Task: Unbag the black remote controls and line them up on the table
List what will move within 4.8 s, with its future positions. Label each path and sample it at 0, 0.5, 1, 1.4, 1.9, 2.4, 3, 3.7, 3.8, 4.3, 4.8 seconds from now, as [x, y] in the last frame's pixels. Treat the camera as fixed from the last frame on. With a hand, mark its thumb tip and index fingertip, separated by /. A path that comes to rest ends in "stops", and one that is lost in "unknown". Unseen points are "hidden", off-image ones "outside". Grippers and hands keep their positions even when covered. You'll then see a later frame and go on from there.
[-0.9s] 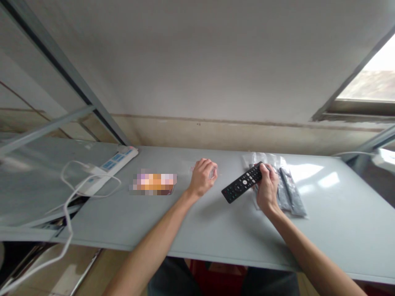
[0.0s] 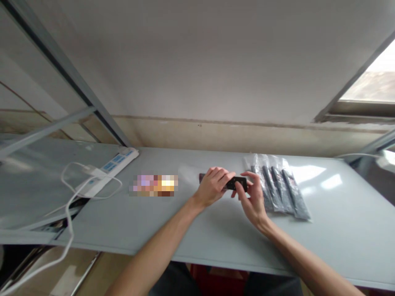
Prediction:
black remote control: [224, 182] [242, 173] [207, 178] [223, 176] [233, 178] [235, 186] [239, 189] [214, 187] stops
clear plastic sleeve: [197, 177] [220, 176] [215, 177] [229, 174] [238, 175] [233, 182] [239, 184] [215, 181] stops
black remote control: [258, 179] [258, 179] [258, 179] [258, 179] [258, 179] [258, 179] [258, 179] [237, 207] [233, 205] [232, 199] [231, 197]
clear plastic sleeve: [256, 173] [256, 173] [256, 173] [256, 173] [256, 173] [256, 173] [256, 173] [237, 198] [233, 196] [232, 191] [231, 190]
bagged black remote control: [270, 186] [270, 186] [270, 186] [270, 186] [270, 186] [270, 186] [270, 186] [238, 187] stops
bagged black remote control: [282, 187] [282, 187] [282, 187] [282, 187] [282, 187] [282, 187] [282, 187] [252, 190] [249, 189] [246, 182] [245, 178]
bagged black remote control: [296, 193] [296, 193] [296, 193] [296, 193] [296, 193] [296, 193] [297, 193] [254, 186] [251, 184] [252, 178] [253, 179]
left hand: [229, 185]/[235, 176] [221, 180]/[225, 171] [217, 178]/[220, 175] [222, 183]/[225, 166] [230, 185]/[232, 165] [233, 192]/[240, 175] [226, 188]/[238, 181] [225, 183]/[228, 171] [222, 182]/[226, 169] [225, 184]/[231, 171] [223, 181]/[230, 173]
right hand: [236, 183]/[241, 177] [263, 166]/[271, 165] [235, 184]/[229, 184] [261, 168]/[251, 167] [272, 164]/[263, 161] [239, 180]/[247, 159] [282, 184]/[282, 167] [236, 184]/[236, 171] [233, 180]/[232, 169] [231, 180]/[228, 166] [230, 178]/[226, 173]

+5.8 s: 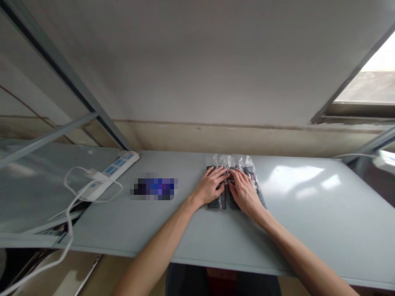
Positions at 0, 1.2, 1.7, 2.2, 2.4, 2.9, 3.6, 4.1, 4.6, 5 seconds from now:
black remote control: [212, 189] [227, 191] [226, 191] [227, 191] [226, 192] [226, 190] [236, 187] [236, 189] [238, 187] [234, 185]
clear plastic sleeve: [212, 183] [225, 185] [225, 186] [226, 185] [225, 186] [225, 185] [236, 183] [237, 184] [238, 181] [233, 180]
black remote control: [222, 192] [242, 194] [237, 201] [237, 201] [237, 201] [240, 190] [248, 191] [248, 189] [251, 177] [251, 177]
clear plastic sleeve: [222, 186] [242, 190] [234, 199] [234, 199] [234, 199] [240, 184] [249, 186] [248, 185] [249, 174] [249, 174]
bagged black remote control: [235, 188] [260, 182] stops
bagged black remote control: [244, 177] [270, 184] stops
bagged black remote control: [255, 185] [282, 188] stops
left hand: [225, 184]/[232, 175] [235, 186]/[243, 178] [235, 186]/[243, 179] [235, 186]/[243, 179] [235, 186]/[242, 177] [219, 178]/[224, 182] [221, 183]/[225, 188] [225, 186]/[230, 188] [229, 192]/[231, 194] [226, 191]/[227, 190]

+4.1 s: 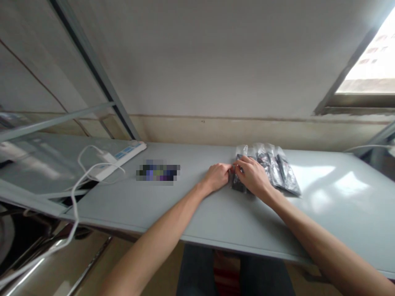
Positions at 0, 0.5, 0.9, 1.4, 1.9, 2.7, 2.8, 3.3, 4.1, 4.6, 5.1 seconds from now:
black remote control: [238, 174] [241, 172] [237, 170] [235, 165] [234, 165] [230, 165] [234, 160] [250, 151] [242, 155] [238, 159] [233, 155]
clear plastic sleeve: [239, 169] [239, 166] [235, 164] [232, 159] [231, 160] [226, 162] [230, 159] [243, 149] [247, 151] [255, 147] [277, 148]
left hand: [226, 171]/[231, 174] [231, 177]/[233, 179] [228, 176]/[229, 176] [217, 169]/[219, 172] [218, 169]/[220, 171] [219, 168]/[220, 170] [218, 168]/[220, 170] [214, 146]/[214, 146] [226, 153]/[224, 154] [232, 164]/[233, 162] [228, 157]/[231, 155]
right hand: [237, 165]/[233, 167] [237, 166]/[234, 167] [234, 167]/[230, 167] [230, 174]/[226, 170] [230, 176]/[225, 173] [231, 167]/[232, 156] [240, 155]/[250, 146] [266, 146]/[266, 152] [267, 140]/[270, 146] [272, 132]/[279, 135] [294, 142]/[300, 146]

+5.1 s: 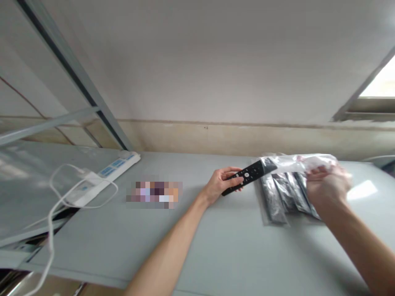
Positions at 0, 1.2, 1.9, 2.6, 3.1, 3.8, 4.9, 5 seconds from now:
black remote control: [248, 175] [226, 197] [229, 205] [231, 207] [231, 207] [231, 214] [216, 212] [217, 212]
clear plastic sleeve: [297, 164] [255, 164] [246, 171] [260, 175] [240, 180] [240, 179] [233, 172] [233, 172]
left hand: [246, 181]/[245, 173] [240, 174]/[232, 169] [239, 185]/[238, 181] [230, 178]/[237, 183] [225, 178]/[234, 181] [231, 176]/[235, 179] [232, 182]/[231, 177] [230, 182]/[231, 176]
right hand: [320, 158]/[330, 163] [273, 168]/[275, 155] [264, 174]/[270, 167] [277, 167]/[281, 162] [258, 179]/[252, 166] [237, 210]/[225, 204] [242, 198]/[235, 182] [243, 198]/[237, 182]

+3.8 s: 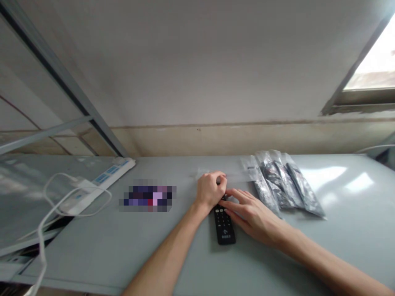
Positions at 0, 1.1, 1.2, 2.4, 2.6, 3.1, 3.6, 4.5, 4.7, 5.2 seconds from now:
black remote control: [223, 214] [208, 213] [209, 213] [203, 217] [205, 213] stops
clear plastic sleeve: [230, 178] [223, 173] [223, 173] [228, 174] [229, 174] [232, 180] stops
black remote control: [264, 191] [264, 191] [264, 191] [264, 191] [270, 187] [271, 191] [271, 192] [277, 182] [277, 173] [253, 187]
clear plastic sleeve: [261, 186] [261, 186] [261, 186] [261, 186] [266, 180] [268, 184] [267, 185] [272, 175] [272, 164] [245, 177]
left hand: [223, 176]/[228, 179] [225, 182]/[225, 177] [223, 182]/[224, 176] [222, 187]/[225, 171] [223, 186]/[225, 169] [219, 171]/[222, 163] [220, 180]/[226, 171] [218, 185]/[228, 179] [220, 186]/[229, 180] [240, 186]/[235, 186]
right hand: [229, 209]/[217, 204] [235, 198]/[228, 181] [236, 197]/[230, 181] [243, 191]/[241, 176] [248, 185]/[245, 174] [263, 177]/[266, 172] [260, 182]/[262, 173] [272, 176]/[267, 159] [274, 170]/[270, 148] [252, 188]/[246, 171]

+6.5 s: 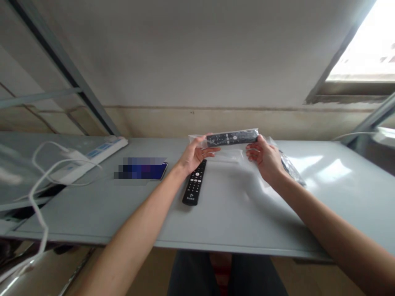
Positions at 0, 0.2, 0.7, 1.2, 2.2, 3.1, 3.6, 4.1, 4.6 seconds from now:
black remote control: [232, 138] [232, 133] [216, 134] [198, 123] [192, 131] [194, 133] stops
clear plastic sleeve: [225, 139] [226, 135] [228, 116] [271, 110] [227, 148] [223, 150] [222, 149] stops
left hand: [207, 137]/[212, 138] [205, 134]/[207, 137] [208, 142]/[208, 141] [195, 136]/[196, 135] [205, 143]/[203, 133] [205, 145]/[206, 135] [206, 145]/[206, 136] [205, 145]/[205, 136] [205, 142]/[204, 135]
right hand: [257, 133]/[252, 143] [258, 126]/[253, 134] [252, 82]/[247, 88] [303, 113]/[303, 110] [245, 150]/[241, 137] [231, 154]/[225, 156] [224, 159]/[219, 153] [228, 164]/[224, 166] [226, 159]/[220, 154]

